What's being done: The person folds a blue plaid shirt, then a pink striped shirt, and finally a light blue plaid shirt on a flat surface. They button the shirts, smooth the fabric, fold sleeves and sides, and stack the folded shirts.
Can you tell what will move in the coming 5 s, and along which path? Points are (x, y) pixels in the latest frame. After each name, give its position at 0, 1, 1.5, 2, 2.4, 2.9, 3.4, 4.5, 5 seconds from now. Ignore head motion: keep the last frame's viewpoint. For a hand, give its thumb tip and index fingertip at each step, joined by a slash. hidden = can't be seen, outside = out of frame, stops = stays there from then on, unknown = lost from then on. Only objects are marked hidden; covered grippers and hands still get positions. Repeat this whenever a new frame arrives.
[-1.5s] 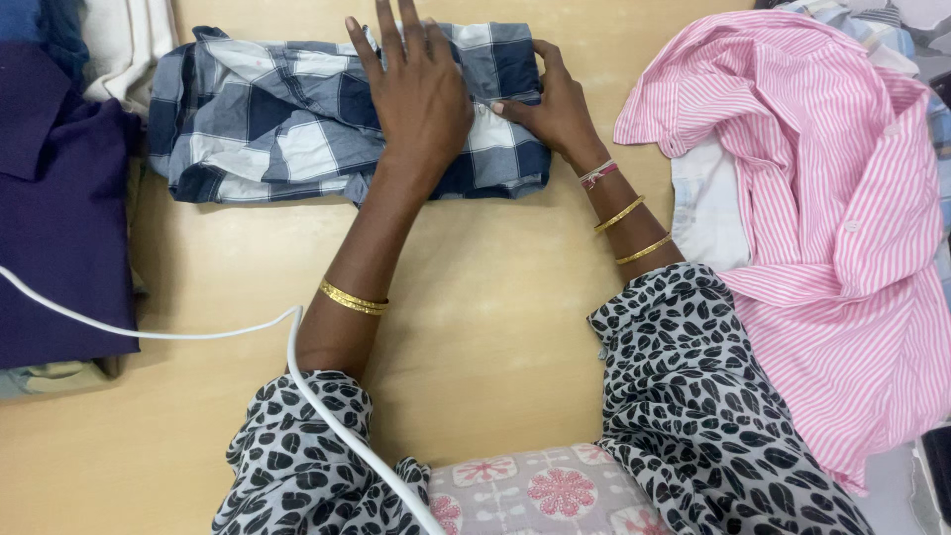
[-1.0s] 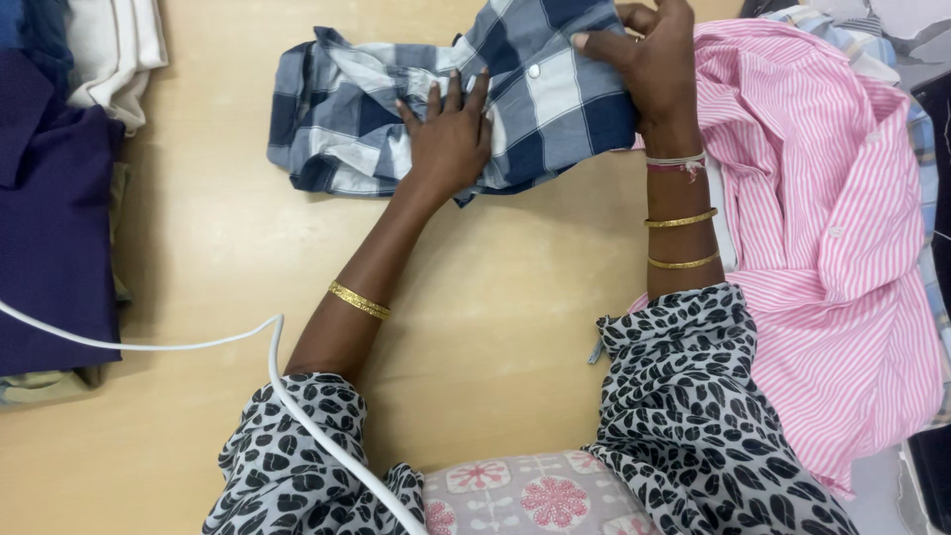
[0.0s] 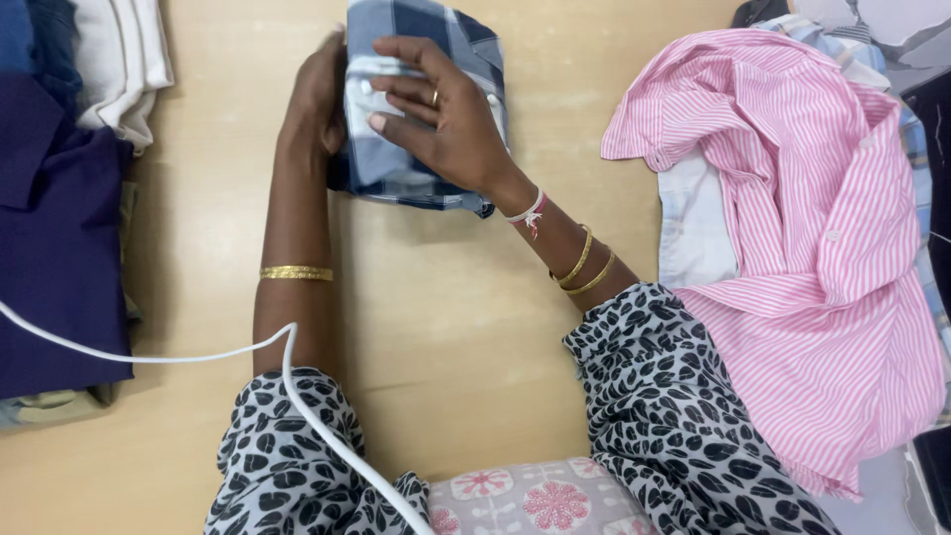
navy and white plaid shirt: (419, 107) (403, 114) (405, 122) (409, 110) (420, 113) (459, 109) (454, 146) (461, 149) (462, 153)
left hand: (347, 42)/(377, 57) (338, 77)/(331, 45) (424, 92)/(399, 51) (430, 89)/(385, 49) (434, 95)/(384, 59) (300, 75)/(344, 79) (395, 118)/(368, 88) (476, 130)/(470, 102) (476, 147)/(469, 143)
right hand: (380, 125)/(386, 58) (392, 164)/(402, 87) (401, 163)/(423, 87) (472, 75)/(473, 92) (457, 89)/(455, 63) (448, 186)/(425, 156) (455, 153)/(462, 144) (503, 135)/(495, 123) (511, 98)/(509, 83)

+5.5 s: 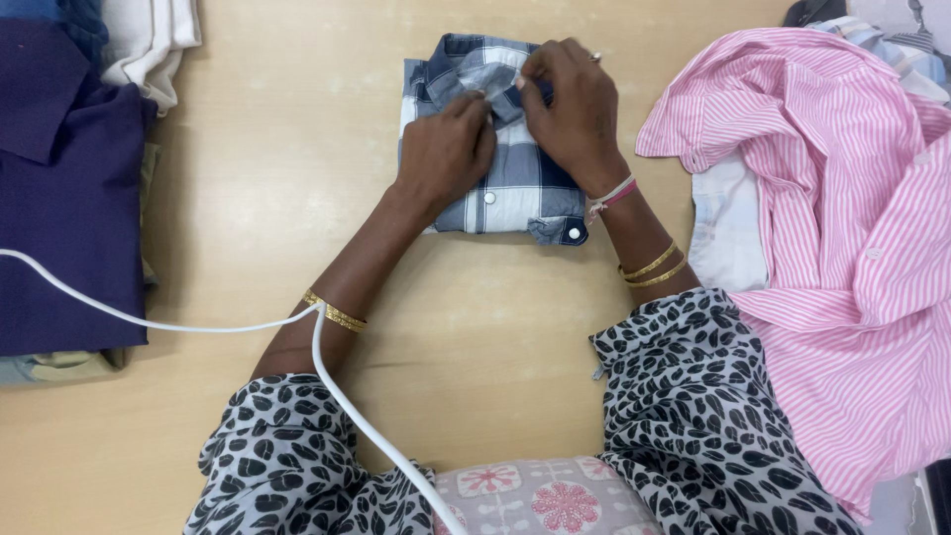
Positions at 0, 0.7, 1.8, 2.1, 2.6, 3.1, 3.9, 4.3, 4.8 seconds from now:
left hand: (485, 123)/(482, 109) (433, 115)/(438, 81) (425, 51)/(421, 22) (444, 53)/(438, 32) (503, 99)/(507, 78) (447, 88)/(413, 22) (443, 139)/(381, 103) (454, 140)/(418, 150) (457, 149)/(431, 57)
right hand: (521, 85)/(530, 77) (476, 133)/(492, 98) (475, 140)/(458, 126) (476, 141)/(463, 127) (476, 140)/(465, 133) (479, 143)/(464, 126) (444, 189)/(464, 110) (445, 188)/(467, 107) (541, 133)/(580, 107)

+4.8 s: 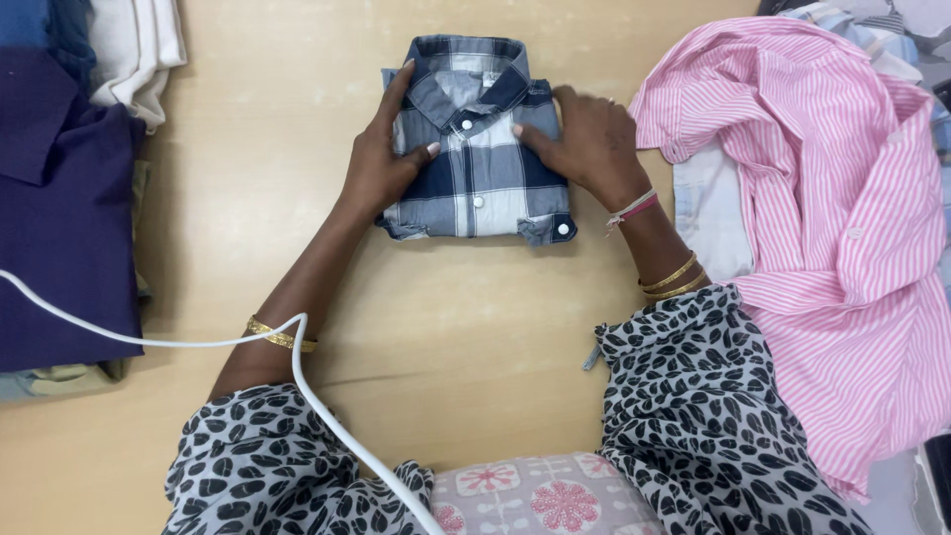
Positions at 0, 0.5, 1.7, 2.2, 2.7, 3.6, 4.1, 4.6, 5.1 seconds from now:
navy and white plaid shirt: (475, 144) (442, 151) (257, 139) outside outside (1, 206) stops
pink striped shirt: (822, 232) (822, 232) (822, 232) (822, 232) (822, 232) (822, 232) (822, 232) (797, 229) (499, 320)
left hand: (439, 150)/(408, 62) (410, 152)/(407, 112) (193, 181)/(171, 113) (10, 212)/outside (42, 162)/outside (391, 156)/(326, 109) (433, 156)/(381, 104) (435, 154)/(383, 102) (426, 151)/(386, 98)
right hand: (520, 130)/(557, 102) (482, 169)/(517, 107) (343, 166)/(356, 74) (35, 193)/(58, 134) (96, 241)/(102, 159) (418, 236)/(407, 178) (678, 208)/(695, 172) (866, 159)/(854, 176) (454, 300)/(420, 271)

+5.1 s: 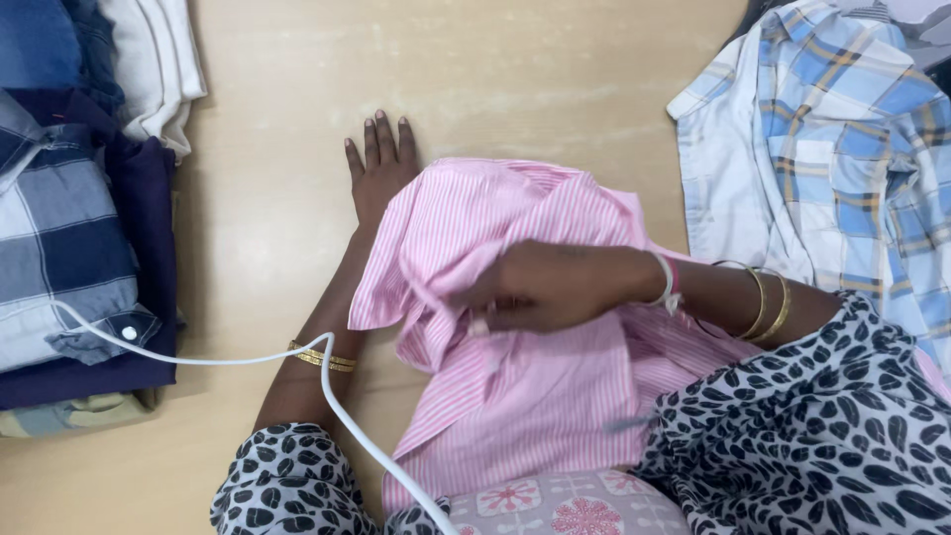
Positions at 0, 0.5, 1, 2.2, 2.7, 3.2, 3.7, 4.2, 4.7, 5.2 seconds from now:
pink striped shirt: (528, 320) (540, 313) (541, 318) (491, 158) (462, 225) (455, 233) (463, 232) (454, 234) (474, 230) (484, 228)
left hand: (438, 163)/(397, 115) (434, 161)/(400, 116) (434, 163)/(396, 118) (444, 168)/(417, 123) (353, 119)/(390, 131) (359, 127)/(341, 97) (351, 129)/(355, 126) (310, 105)/(313, 111) (262, 123)/(249, 109) (271, 103)/(250, 88)
right hand: (485, 301)/(450, 276) (596, 256)/(576, 224) (698, 533)/(679, 522) (502, 134)/(497, 92) (520, 355)/(492, 340) (497, 122)/(493, 74) (583, 76)/(580, 60) (562, 92)/(578, 69) (654, 57)/(655, 34) (681, 45)/(683, 23)

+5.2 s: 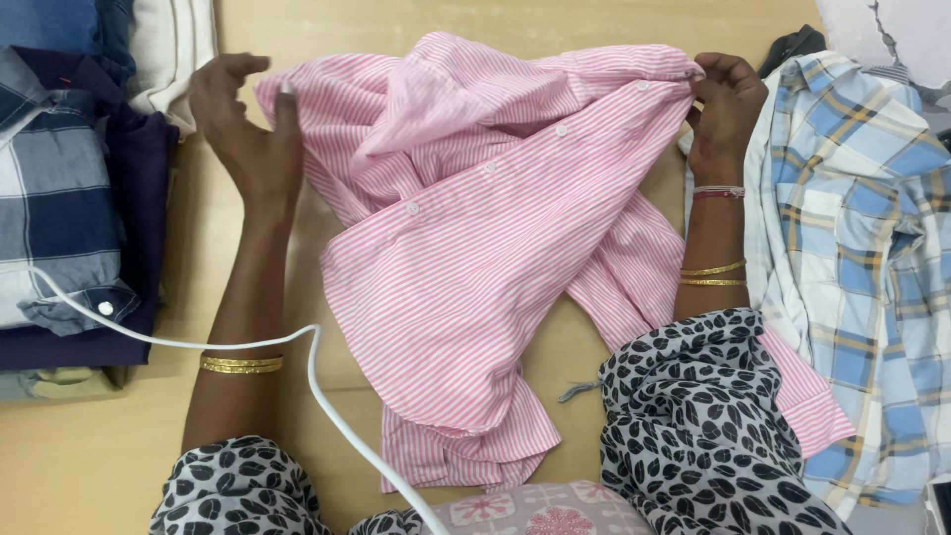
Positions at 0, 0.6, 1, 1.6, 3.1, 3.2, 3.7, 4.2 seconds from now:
pink striped shirt: (483, 238) (484, 235) (488, 244) (477, 226) (478, 279) stops
left hand: (283, 90)/(263, 73) (375, 127)/(380, 128) (399, 131)/(399, 139) (254, 34)/(259, 11) (468, 160)/(449, 130) (459, 158)/(448, 132) (437, 146)/(432, 126) (439, 142)/(438, 123)
right hand: (697, 82)/(702, 60) (683, 72)/(682, 43) (639, 85)/(656, 63) (696, 22)/(696, 41) (488, 155)/(494, 146) (492, 134)/(498, 128) (463, 135)/(466, 120) (458, 143)/(461, 127)

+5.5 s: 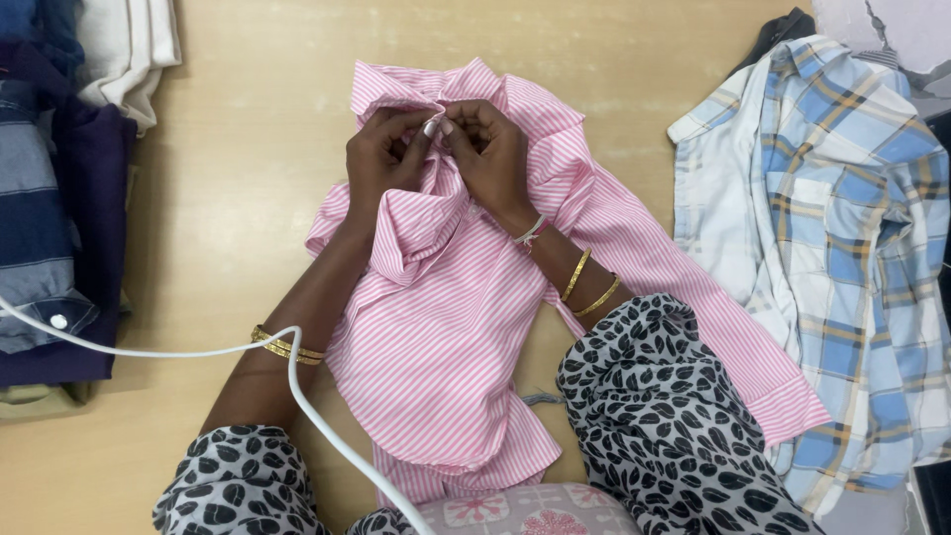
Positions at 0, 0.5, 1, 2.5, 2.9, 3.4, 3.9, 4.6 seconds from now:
pink striped shirt: (464, 278) (461, 276) (460, 278) (462, 276) (456, 239) (462, 248) (459, 253) (462, 257)
left hand: (434, 127)/(432, 111) (425, 127)/(435, 122) (433, 138)/(430, 121) (415, 124)/(413, 117) outside/(372, 26) (437, 107)/(414, 50) (414, 114)/(402, 78) (424, 104)/(422, 99)
right hand: (447, 124)/(447, 113) (452, 129)/(452, 118) (447, 130)/(446, 119) (450, 133)/(456, 116) (478, 160)/(478, 100) (475, 158)/(467, 133) (456, 88)/(451, 71) (454, 85)/(458, 88)

